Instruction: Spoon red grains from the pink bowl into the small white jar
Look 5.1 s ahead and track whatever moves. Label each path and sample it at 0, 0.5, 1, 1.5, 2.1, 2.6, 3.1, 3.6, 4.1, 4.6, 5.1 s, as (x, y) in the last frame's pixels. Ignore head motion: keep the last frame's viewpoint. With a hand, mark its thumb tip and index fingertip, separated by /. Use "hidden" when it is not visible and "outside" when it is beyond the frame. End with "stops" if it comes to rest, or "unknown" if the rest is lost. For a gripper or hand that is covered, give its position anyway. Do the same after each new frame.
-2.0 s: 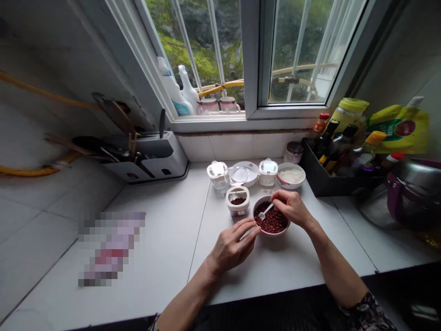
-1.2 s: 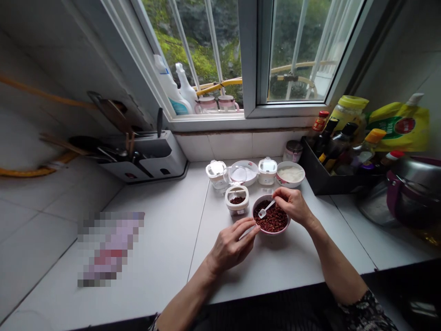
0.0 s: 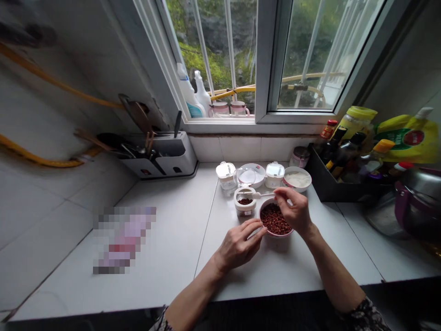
small white plastic spoon: (263, 195) (272, 208) (271, 209) (272, 209) (272, 210) (272, 210) (272, 204) (253, 199) (274, 213) stops
right hand: (279, 194)/(273, 196) (282, 199)/(278, 202) (283, 200)/(279, 203) (283, 201)/(279, 204) (284, 201)/(280, 203) (284, 202)/(281, 203) (283, 195)/(283, 196) (267, 203)/(259, 203) (283, 201)/(280, 206) stops

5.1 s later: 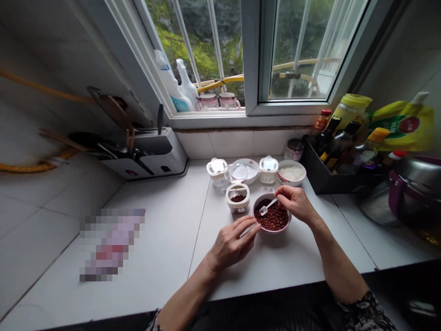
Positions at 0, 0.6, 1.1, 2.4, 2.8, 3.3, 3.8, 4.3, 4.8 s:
small white plastic spoon: (268, 206) (266, 202) (250, 191) (264, 207) (267, 203) (264, 198) (245, 195) (273, 197) (269, 206)
right hand: (278, 196)/(275, 199) (277, 192)/(277, 193) (264, 189)/(260, 189) (275, 197)/(273, 200) (278, 194)/(276, 195) (275, 189)/(275, 190) (260, 198)/(250, 199) (285, 187)/(282, 189) (278, 194)/(274, 197)

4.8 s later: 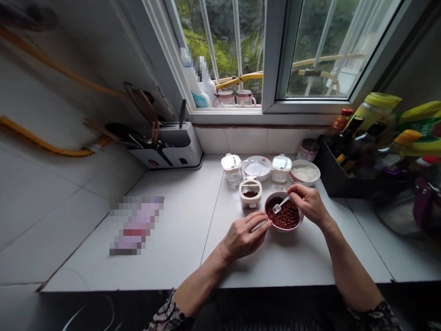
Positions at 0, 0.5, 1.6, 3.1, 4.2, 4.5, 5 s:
small white plastic spoon: (281, 204) (281, 201) (262, 187) (277, 203) (274, 191) (260, 187) (285, 197)
right hand: (291, 193)/(287, 196) (292, 191)/(289, 193) (283, 190)/(275, 189) (289, 194)/(284, 197) (287, 183)/(285, 185) (274, 188)/(266, 189) (298, 190)/(293, 192)

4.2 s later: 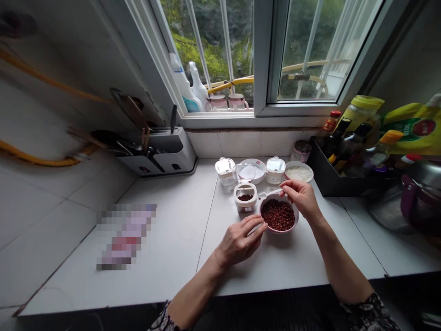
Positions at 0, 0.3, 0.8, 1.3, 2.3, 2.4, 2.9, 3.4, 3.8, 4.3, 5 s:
small white plastic spoon: (269, 193) (254, 190) (280, 199) (277, 202) (271, 197) (267, 191) (264, 192) (273, 205) (274, 204) stops
right hand: (281, 185)/(279, 187) (268, 191)/(260, 192) (292, 191)/(287, 194) (288, 193)/(282, 197) (281, 188)/(281, 190) (278, 186)/(277, 186) (280, 192)/(274, 192) (284, 195)/(278, 198) (286, 194)/(281, 197) (286, 194)/(281, 196) (285, 192)/(284, 192)

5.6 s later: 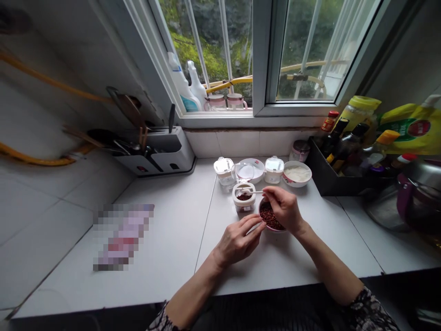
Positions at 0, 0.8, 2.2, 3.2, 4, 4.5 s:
small white plastic spoon: (254, 192) (271, 205) (276, 202) (275, 202) (275, 201) (258, 189)
right hand: (267, 193)/(261, 192) (280, 196)/(275, 200) (287, 192)/(281, 195) (287, 193)/(282, 195) (286, 192)/(283, 193) (271, 188)/(265, 187)

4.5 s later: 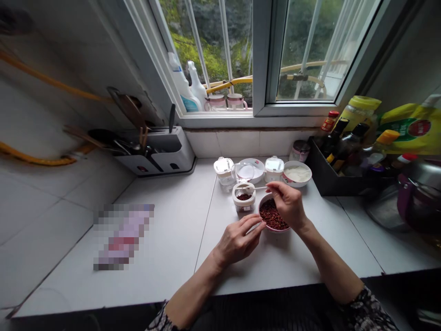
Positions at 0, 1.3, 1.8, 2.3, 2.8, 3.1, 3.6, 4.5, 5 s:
small white plastic spoon: (258, 188) (272, 204) (273, 203) (271, 198) (252, 192) (276, 199) (272, 207) (272, 198) (252, 194)
right hand: (271, 188)/(265, 187) (283, 194)/(278, 198) (284, 194)/(279, 197) (283, 189)/(281, 190) (268, 196)/(258, 195) (287, 189)/(283, 191) (283, 195)/(279, 199) (284, 189)/(282, 190) (267, 196)/(258, 195)

